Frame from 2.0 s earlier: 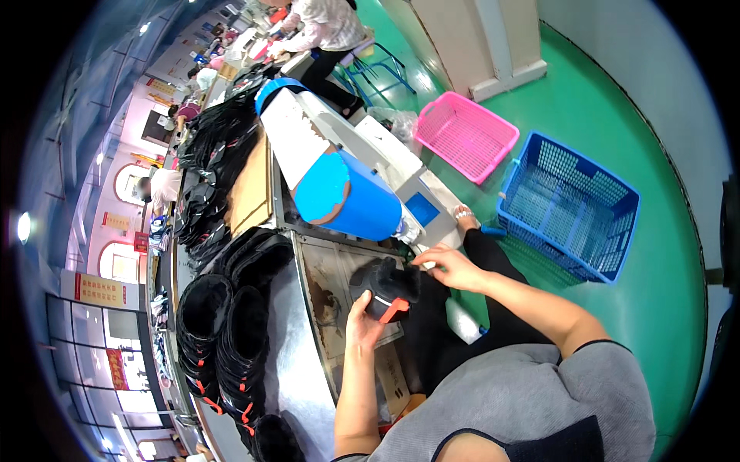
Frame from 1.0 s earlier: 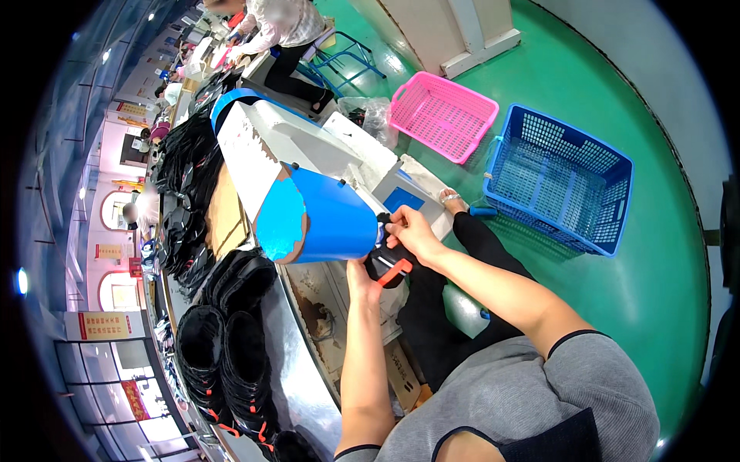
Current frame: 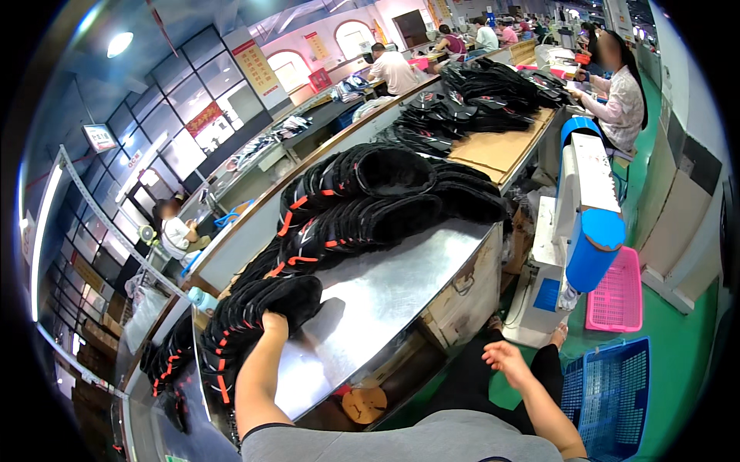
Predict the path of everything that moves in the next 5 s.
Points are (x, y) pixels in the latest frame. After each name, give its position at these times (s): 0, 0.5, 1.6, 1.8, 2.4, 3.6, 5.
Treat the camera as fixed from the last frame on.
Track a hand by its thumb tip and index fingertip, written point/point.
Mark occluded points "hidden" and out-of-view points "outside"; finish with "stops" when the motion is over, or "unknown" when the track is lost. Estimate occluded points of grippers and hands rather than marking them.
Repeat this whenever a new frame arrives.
black fur-lined shoe upper with red heel tab: hidden hidden (452, 272) (436, 283) (440, 254) (525, 342) (551, 339)
black fur-lined shoe upper with red heel tab: hidden hidden (446, 302) (430, 305) (436, 273) (457, 255) (423, 247)
black fur-lined shoe upper with red heel tab: hidden hidden (464, 232) (469, 228) (474, 210) stops
left hand: (289, 326)/(285, 315) (458, 212)/(463, 192) (447, 282)/(460, 269) (421, 283)/(431, 266) (421, 258)/(441, 241) (431, 238)/(445, 226) (534, 317)/(540, 311)
right hand: (492, 351)/(488, 349) (508, 366)/(505, 365) (488, 257)/(490, 242) (499, 243)/(498, 237) (492, 251)/(512, 242) (553, 354)/(556, 348) (563, 307)/(562, 310)

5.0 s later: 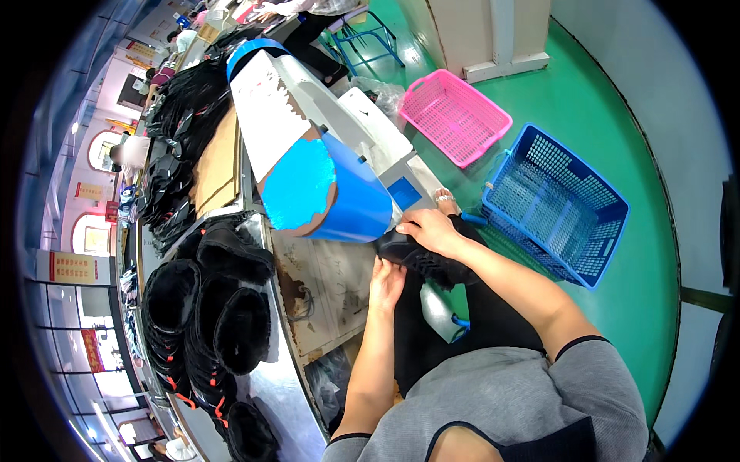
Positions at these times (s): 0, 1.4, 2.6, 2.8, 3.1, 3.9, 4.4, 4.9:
black fur-lined shoe upper with red heel tab: (423, 259) (427, 298) (397, 252) (405, 247) (404, 251) (349, 267) (381, 259) (391, 261)
left hand: (385, 262)/(388, 244) (386, 283)/(390, 271) (361, 227)/(362, 217) (370, 215)/(371, 210) (364, 243)/(357, 226) (368, 282)/(347, 258) (380, 266)/(369, 247) (373, 247)/(367, 238)
right hand: (398, 227)/(402, 226) (419, 245)/(421, 252) (397, 228)/(398, 227) (409, 223)/(408, 226) (404, 224)/(403, 227) (403, 254)/(395, 236) (394, 245)/(396, 244) (391, 237)/(397, 236)

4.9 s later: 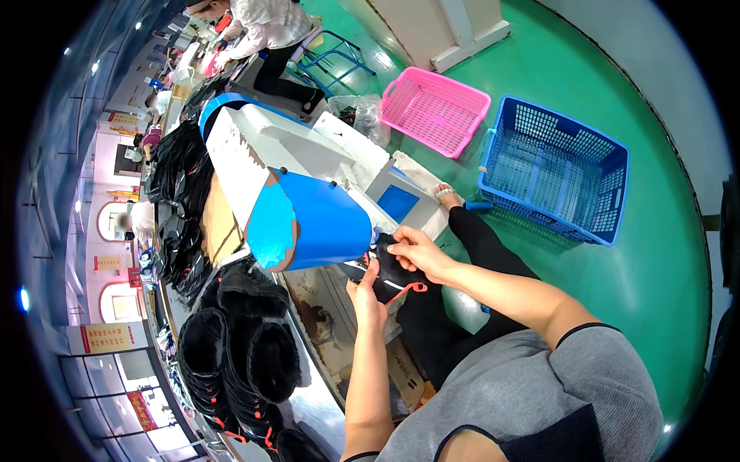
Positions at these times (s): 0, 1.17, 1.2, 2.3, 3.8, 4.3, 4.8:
black fur-lined shoe upper with red heel tab: (391, 270) (293, 410) (290, 419) (299, 450) stops
black fur-lined shoe upper with red heel tab: (273, 362) (273, 362) (273, 362) (372, 354) (423, 264) (448, 272) (415, 293)
left hand: (374, 260)/(368, 253) (321, 428)/(311, 418) (320, 437)/(311, 429) (364, 334)/(381, 321) (380, 267)/(392, 251) (450, 320)/(425, 309) (393, 302)/(388, 298)
right hand: (388, 246)/(394, 244) (380, 319)/(376, 321) (381, 322)/(378, 323) (364, 329)/(339, 308) (397, 230)/(403, 230) (475, 227)/(465, 229) (414, 286)/(407, 271)

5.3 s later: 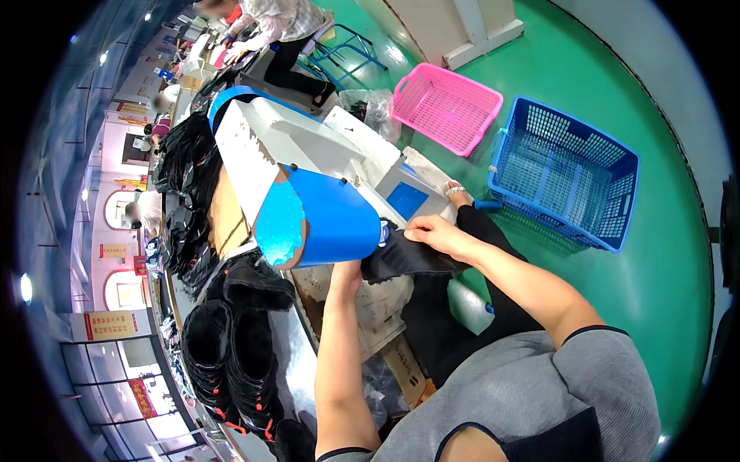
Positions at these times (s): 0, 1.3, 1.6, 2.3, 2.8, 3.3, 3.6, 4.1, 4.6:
black fur-lined shoe upper with red heel tab: (407, 256) (382, 273) (392, 266) (378, 262) (289, 427) (292, 440) stops
black fur-lined shoe upper with red heel tab: (259, 286) (259, 286) (259, 286) (259, 286) (259, 286) (259, 286) (253, 292) (421, 312) (433, 254)
left hand: (370, 233)/(369, 223) (381, 282)/(363, 261) (371, 253)/(366, 245) (401, 272)/(387, 263) (316, 434)/(307, 428) (324, 322)/(294, 315) (294, 294)/(287, 289) (396, 309)/(396, 294) (391, 251)/(391, 236)
right hand: (402, 235)/(404, 236) (398, 254)/(400, 247) (392, 241)/(399, 236) (411, 240)/(410, 239) (391, 322)/(384, 323) (427, 313)/(424, 312) (450, 290)/(445, 289) (402, 265)/(396, 270) (400, 218)/(407, 219)

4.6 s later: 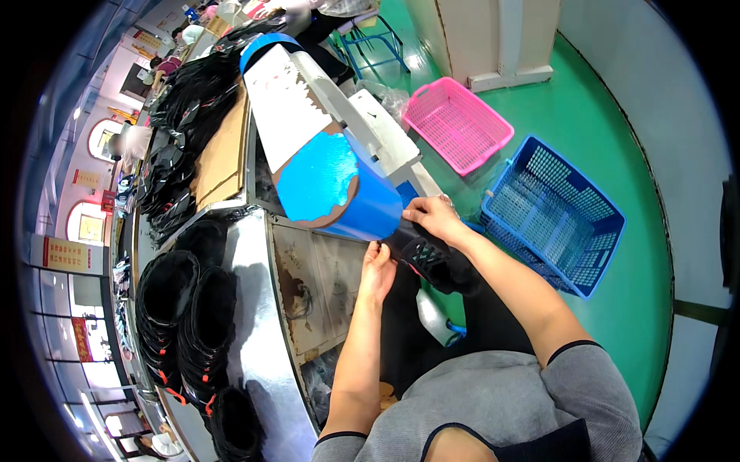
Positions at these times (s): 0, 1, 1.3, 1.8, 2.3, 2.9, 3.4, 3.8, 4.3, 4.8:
black fur-lined shoe upper with red heel tab: (430, 256) (448, 275) (439, 286) (398, 259) (408, 250) (394, 296) (377, 262) (390, 257) (399, 255) (265, 345)
left hand: (387, 243)/(388, 229) (414, 322)/(400, 308) (419, 321)/(401, 311) (359, 248)/(357, 238) (377, 220)/(373, 214) (332, 299)/(358, 294) (374, 270)/(365, 250) (373, 240)/(367, 231) (373, 238)/(374, 230) (307, 370)/(296, 355)
right hand: (406, 213)/(410, 216) (478, 235)/(468, 238) (477, 230)/(471, 224) (393, 246)/(395, 233) (412, 235)/(409, 239) (413, 286)/(411, 284) (392, 249)/(392, 241) (403, 233)/(406, 230) (405, 229)/(402, 223) (380, 294)/(370, 292)

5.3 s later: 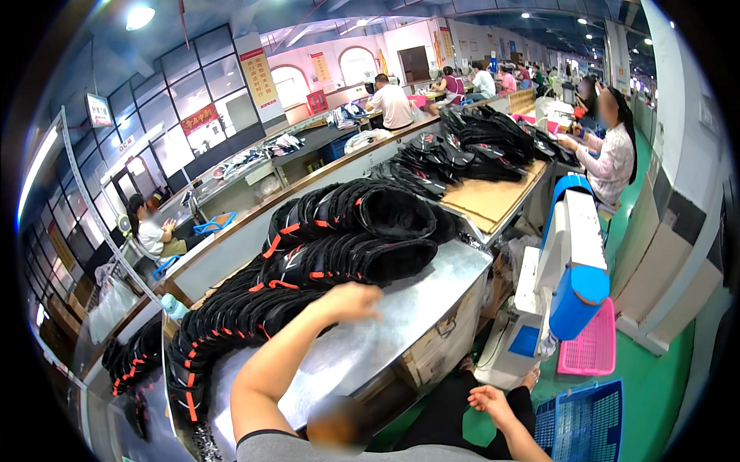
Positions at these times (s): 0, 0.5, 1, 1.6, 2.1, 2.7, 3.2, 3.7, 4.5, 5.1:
nested stack of black shoe uppers: (353, 213) (353, 213) (349, 212) (428, 231) (427, 254) stops
black fur-lined shoe upper with red heel tab: hidden (396, 213) (402, 216) (524, 216) (493, 246) (498, 283) (496, 404) (498, 393) (527, 381) (528, 404)
left hand: (370, 316)/(368, 298) (287, 210)/(253, 207) (279, 216)/(276, 220) (351, 258)/(346, 245) (385, 267)/(375, 256) (445, 314)/(445, 298) (509, 362)/(523, 375) (510, 360)/(510, 358) (523, 350)/(523, 343) (500, 414)/(502, 393)
right hand: (477, 395)/(472, 393) (476, 324)/(476, 318) (353, 217)/(371, 208) (469, 225)/(474, 209) (460, 256)/(471, 238) (502, 297)/(504, 283) (516, 413)/(515, 403) (526, 377)/(520, 372) (550, 347)/(546, 353) (557, 402)/(550, 397)

